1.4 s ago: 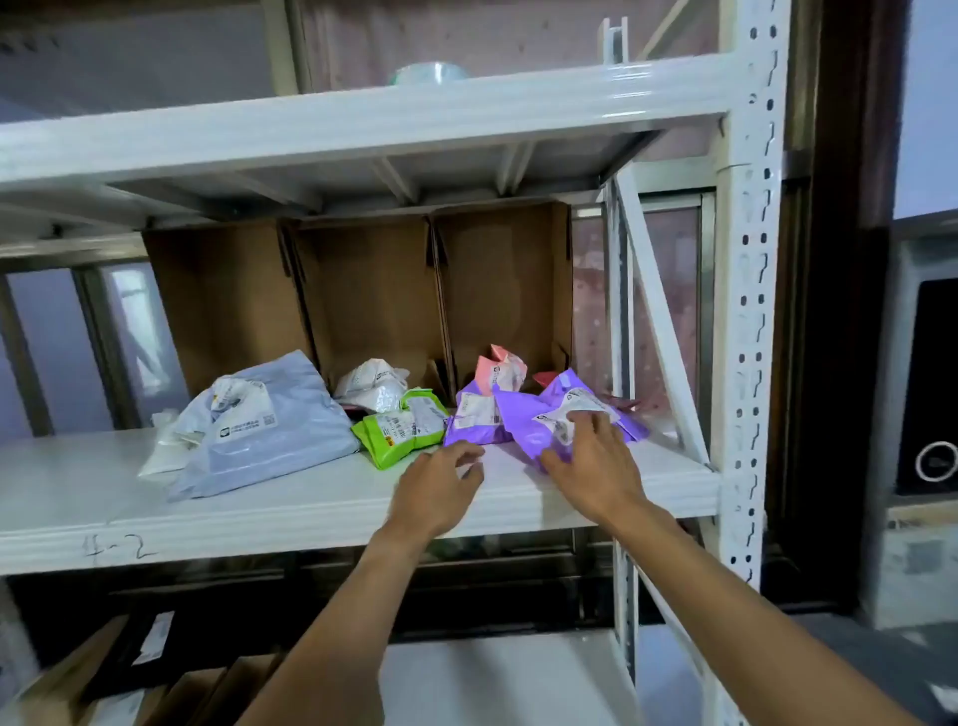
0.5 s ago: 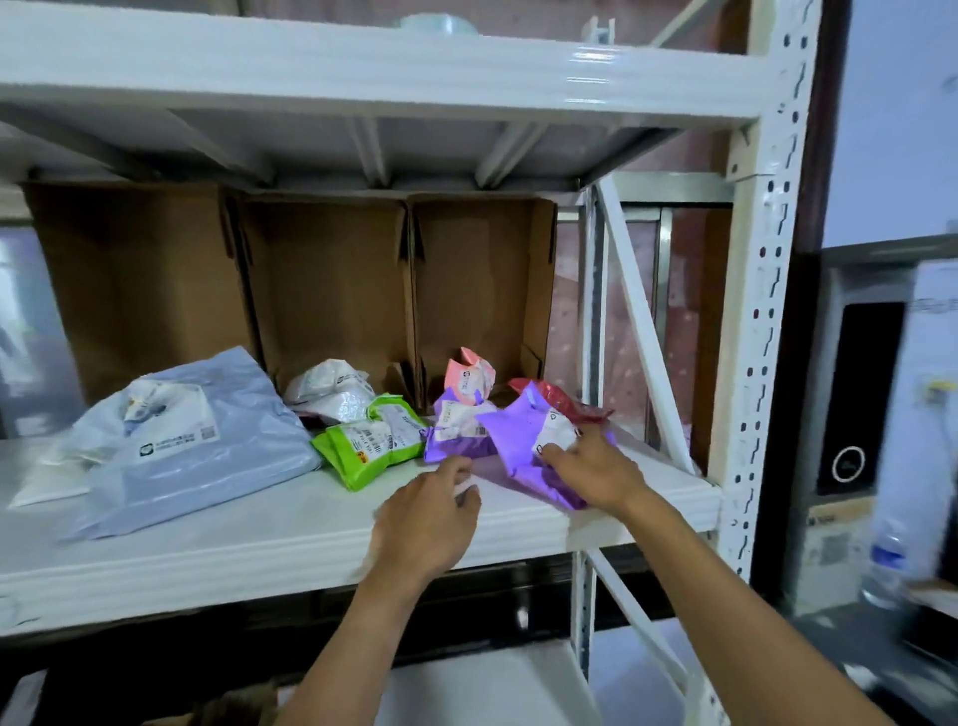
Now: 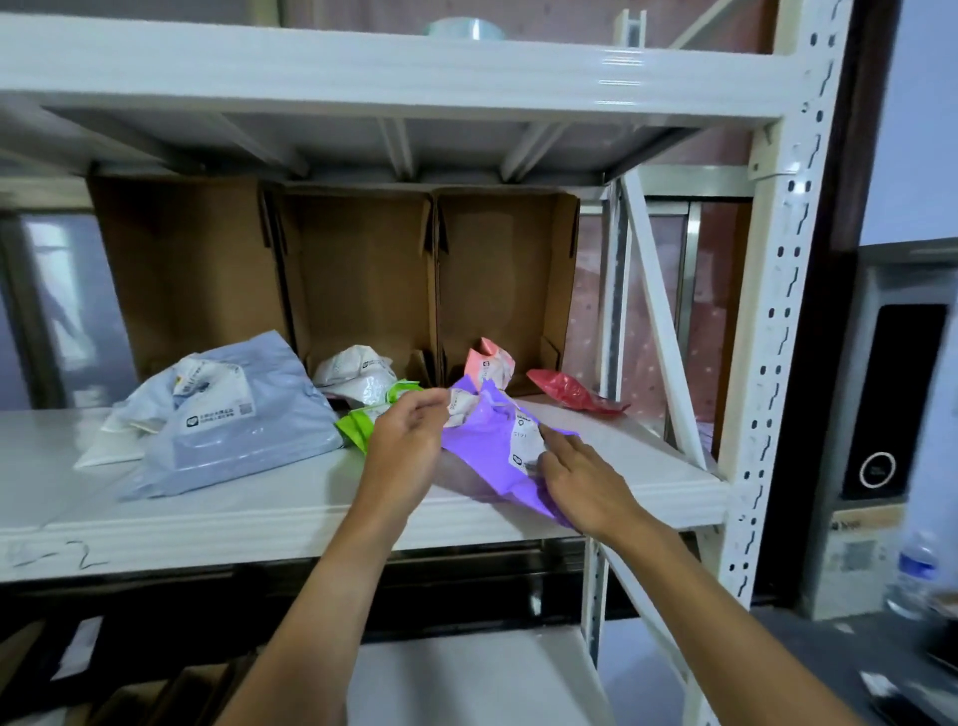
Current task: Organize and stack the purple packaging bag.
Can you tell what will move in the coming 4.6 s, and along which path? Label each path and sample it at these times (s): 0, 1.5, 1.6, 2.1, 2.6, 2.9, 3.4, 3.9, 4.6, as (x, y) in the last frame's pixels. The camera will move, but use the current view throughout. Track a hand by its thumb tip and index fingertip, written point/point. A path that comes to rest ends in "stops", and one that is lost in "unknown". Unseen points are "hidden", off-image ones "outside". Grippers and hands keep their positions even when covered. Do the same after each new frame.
large purple packaging bag: (509, 449) (487, 456) stops
left hand: (443, 403)/(456, 395) (495, 444)/(481, 413) (503, 444)/(490, 412) (499, 448)/(492, 420) (505, 444)/(496, 428) (500, 442)/(492, 431) (471, 438)/(452, 429) (472, 443)/(468, 428) (485, 438)/(484, 435)
right hand: (548, 454)/(535, 438) (492, 426)/(490, 421) (487, 429)/(487, 416) (483, 417)/(484, 413) (480, 411)/(465, 433) (483, 412)/(470, 441) (499, 442)/(494, 439) (486, 430)/(479, 436) (487, 430)/(484, 453)

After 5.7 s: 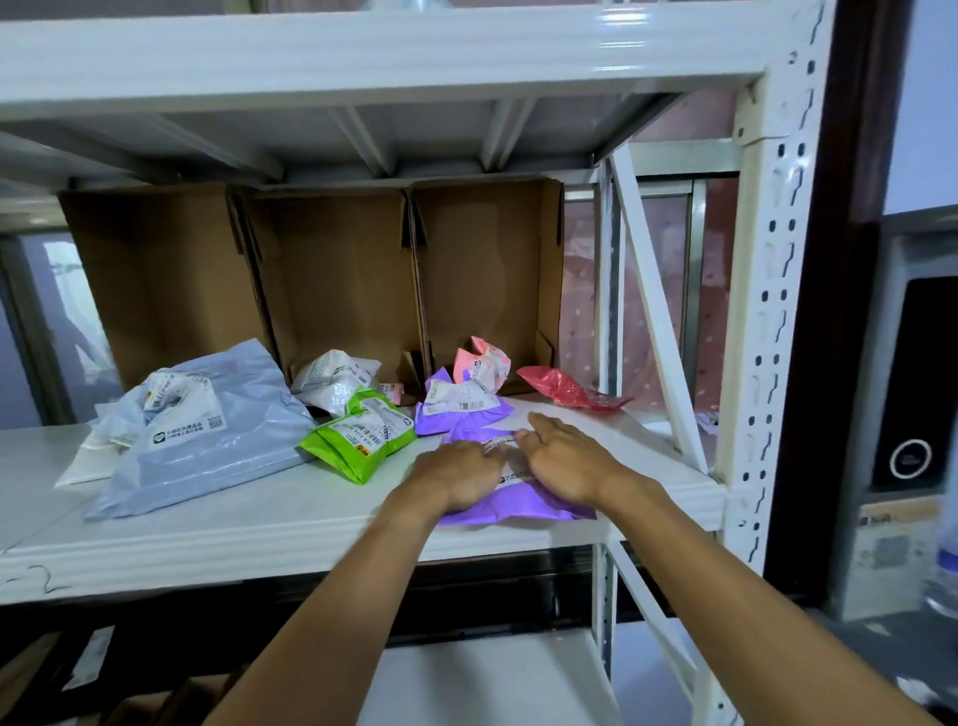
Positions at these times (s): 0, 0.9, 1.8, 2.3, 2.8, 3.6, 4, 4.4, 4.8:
large purple packaging bag: (509, 477) (506, 479) (500, 465) (502, 466) (501, 466) (501, 466) (503, 467) (555, 455) (610, 446)
left hand: (499, 447)/(488, 460) (483, 443)/(474, 442) (504, 466)/(497, 437) (494, 459)/(497, 454) (502, 451)/(493, 429) (479, 471)/(454, 445) (485, 473)/(486, 473) (555, 475)/(538, 450) (615, 478)/(596, 450)
right hand: (521, 435)/(524, 428) (521, 449)/(512, 446) (519, 454)/(517, 437) (511, 446)/(518, 447) (504, 440)/(503, 438) (537, 446)/(533, 465) (518, 462)/(511, 441) (579, 450)/(571, 454) (622, 441)/(622, 446)

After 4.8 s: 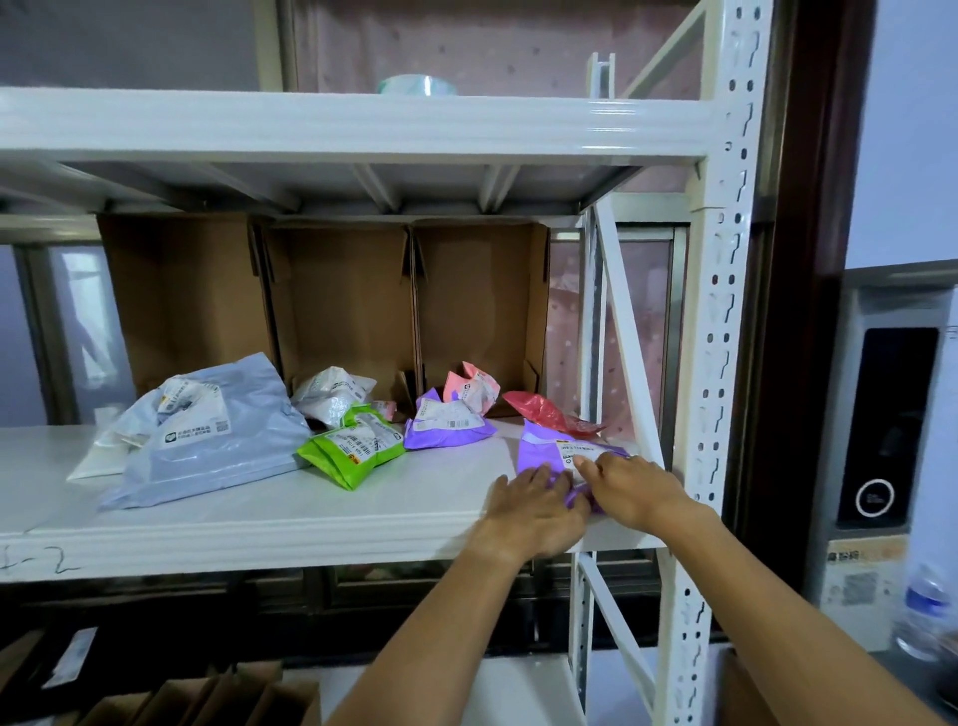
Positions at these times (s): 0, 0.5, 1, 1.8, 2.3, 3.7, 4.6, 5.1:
large purple packaging bag: (576, 464) (594, 473) stops
small purple packaging bag: (446, 421) (446, 421) (450, 419) (469, 438) (461, 459) (442, 488) (440, 475) (438, 488)
left hand: (580, 494)/(567, 469) (468, 448)/(464, 437) (415, 433)/(425, 432) (463, 465)/(465, 474) (435, 462)/(441, 430) (430, 449)/(433, 452) (459, 480)/(467, 451) (437, 459)/(445, 471)
right hand: (588, 461)/(590, 466) (505, 466)/(518, 466) (489, 474)/(508, 476) (491, 481)/(510, 470) (480, 435)/(475, 415) (451, 467)/(464, 476) (442, 432)/(450, 467) (457, 446)/(457, 461)

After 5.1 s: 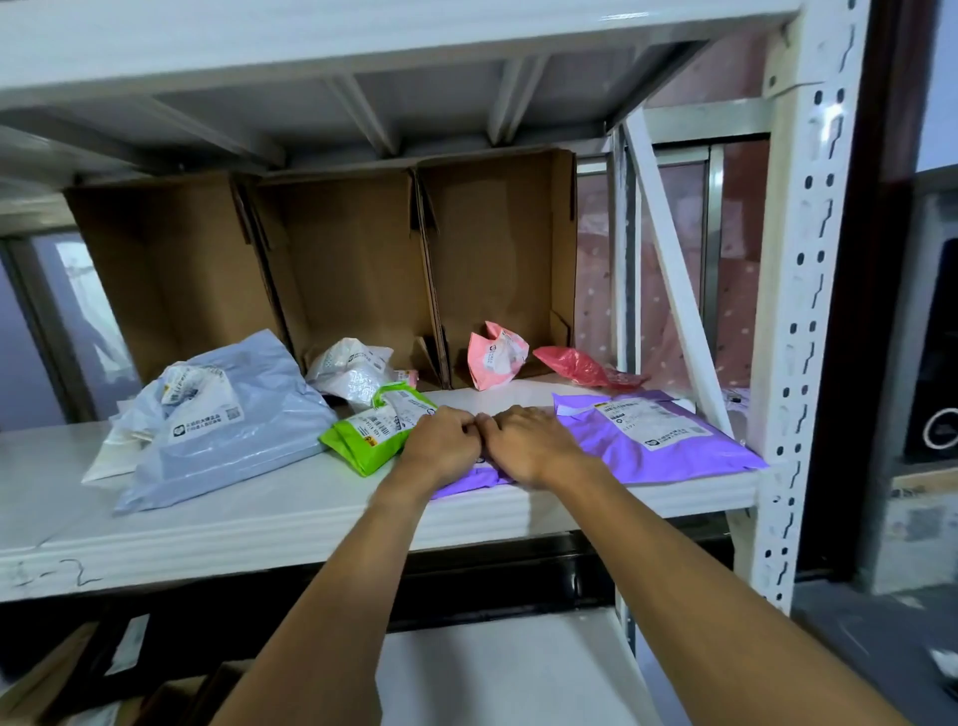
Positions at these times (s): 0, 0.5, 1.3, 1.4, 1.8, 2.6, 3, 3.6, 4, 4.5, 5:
small purple packaging bag: (476, 461) (483, 455) (488, 446) (488, 446) (493, 440) (487, 448) (484, 451) (486, 448) (486, 449) (488, 453) (494, 449)
left hand: (473, 430)/(483, 442) (492, 451)/(486, 426) (492, 447)/(475, 427) (485, 451)/(474, 427) (490, 451)/(505, 417) (482, 458)/(476, 432) (491, 458)/(484, 436) (491, 445)/(484, 426) (485, 449)/(481, 432) (466, 442)/(465, 429) (514, 450)/(500, 426)
right hand: (494, 413)/(493, 429) (499, 432)/(494, 441) (489, 441)/(490, 424) (500, 462)/(494, 429) (493, 474)/(498, 427) (511, 424)/(504, 427) (499, 424)/(500, 439) (503, 427)/(497, 428) (506, 438)/(501, 432) (512, 452)/(512, 437) (519, 414)/(548, 423)

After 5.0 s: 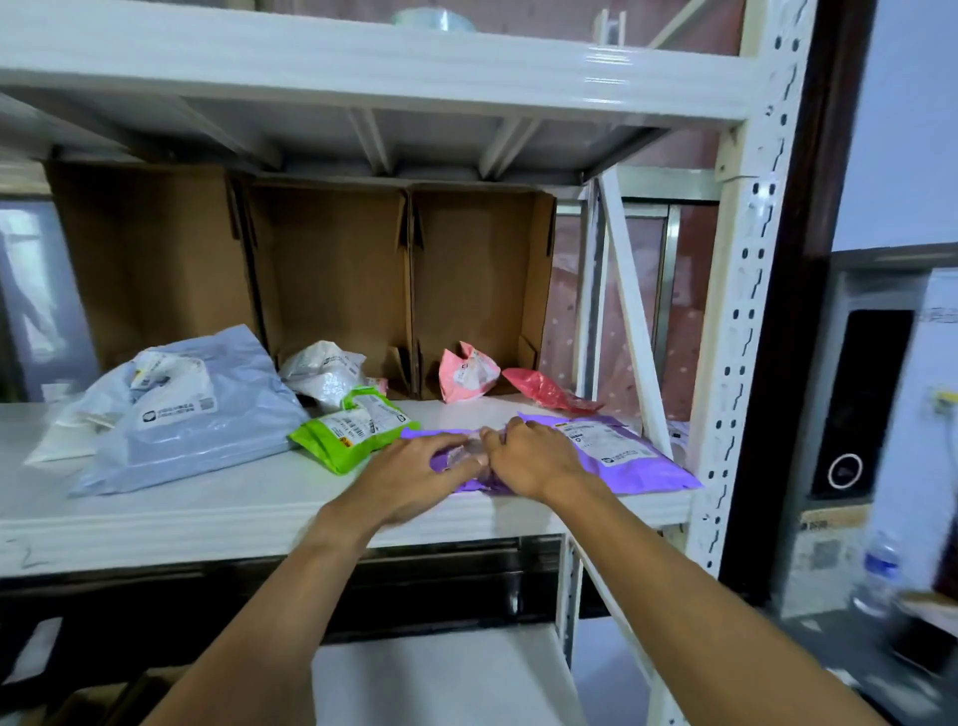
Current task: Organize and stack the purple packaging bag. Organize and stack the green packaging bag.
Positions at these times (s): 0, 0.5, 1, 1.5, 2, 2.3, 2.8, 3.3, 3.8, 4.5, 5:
small purple packaging bag: (465, 457) (458, 445) (549, 412) (572, 449) (572, 448) (591, 442) stops
green packaging bag: (353, 430) (353, 430) (353, 430) (353, 430) (353, 430) (367, 423) (375, 439) (415, 466) (405, 459) (417, 457) (407, 464)
left hand: (484, 458)/(471, 436) (494, 473)/(462, 425) (572, 450)/(550, 392) (601, 459)/(582, 434) (513, 446)/(492, 424) (372, 455)/(351, 400) (359, 475)/(361, 436) (389, 433)/(394, 432) (413, 432)/(400, 416) (455, 484)/(418, 425) (454, 494)/(397, 426)
right hand: (489, 427)/(513, 438) (488, 436)/(484, 401) (598, 414)/(565, 388) (596, 428)/(592, 414) (560, 411)/(566, 387) (405, 419)/(405, 414) (386, 410)/(427, 392) (418, 432)/(413, 442) (412, 447)/(418, 435) (450, 409)/(432, 400) (398, 438)/(399, 426)

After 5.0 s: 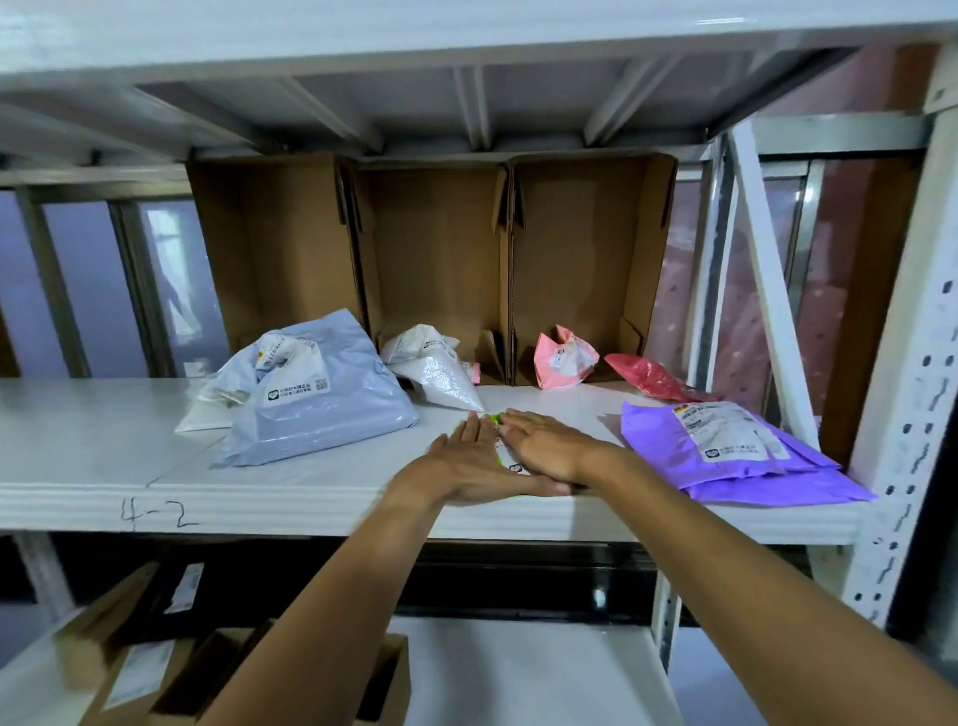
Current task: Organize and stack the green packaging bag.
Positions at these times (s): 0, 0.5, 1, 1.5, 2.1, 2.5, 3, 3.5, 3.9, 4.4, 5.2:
green packaging bag: (507, 452) (515, 469) (532, 459) (543, 460) (538, 446) (518, 444) (540, 446) (526, 459) (529, 463) (516, 459) (521, 462)
left hand: (565, 489)/(498, 413) (486, 433)/(487, 410) (557, 405)/(562, 422) (536, 417)/(533, 411) (569, 462)/(523, 422) (458, 432)/(455, 415) (533, 435)/(523, 432) (522, 434)/(517, 438) (529, 436)/(527, 436) (526, 438)/(520, 439) (531, 430)/(485, 431)
right hand: (501, 425)/(499, 412) (526, 443)/(535, 440) (534, 449)/(534, 417) (542, 443)/(540, 415) (574, 459)/(561, 439) (577, 420)/(566, 454) (587, 416)/(570, 418) (524, 408)/(521, 433) (521, 407)/(520, 434) (524, 411)/(523, 431) (559, 442)/(583, 433)

